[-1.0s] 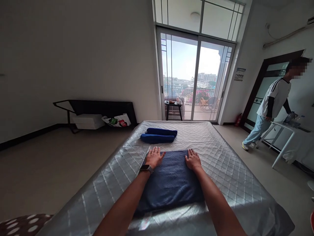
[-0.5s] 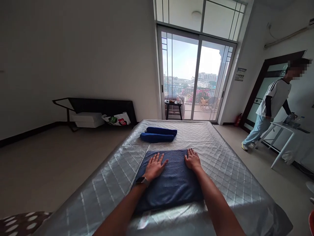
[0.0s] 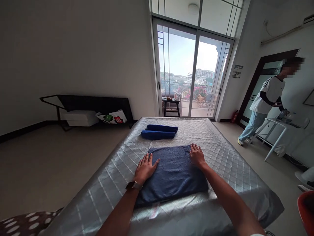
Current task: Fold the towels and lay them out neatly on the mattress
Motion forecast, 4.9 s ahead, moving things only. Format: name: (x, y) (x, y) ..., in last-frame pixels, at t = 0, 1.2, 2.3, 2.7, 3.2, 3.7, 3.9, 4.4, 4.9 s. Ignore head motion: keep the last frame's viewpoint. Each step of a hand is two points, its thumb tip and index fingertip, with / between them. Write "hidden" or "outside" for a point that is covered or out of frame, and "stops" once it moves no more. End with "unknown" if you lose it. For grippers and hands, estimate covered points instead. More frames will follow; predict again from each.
left hand: (157, 160)/(150, 154) (163, 169)/(156, 161) (193, 179)/(193, 168) (172, 196)/(177, 184) (141, 203)/(144, 193) (180, 180)/(179, 169) (162, 185)/(161, 172) (151, 196)/(154, 183) unknown
right hand: (190, 151)/(190, 145) (189, 160)/(191, 153) (192, 176)/(192, 165) (191, 175)/(193, 165) (192, 175)/(193, 165) (193, 180)/(194, 169) (193, 180)/(194, 169) (194, 179)/(194, 168) (189, 166)/(192, 158)

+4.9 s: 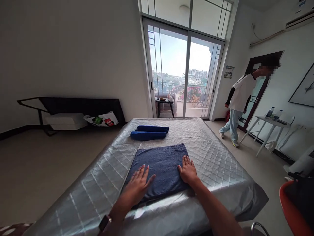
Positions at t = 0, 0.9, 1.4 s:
right hand: (178, 164)/(183, 156) (178, 156)/(180, 150) (177, 149)/(180, 144)

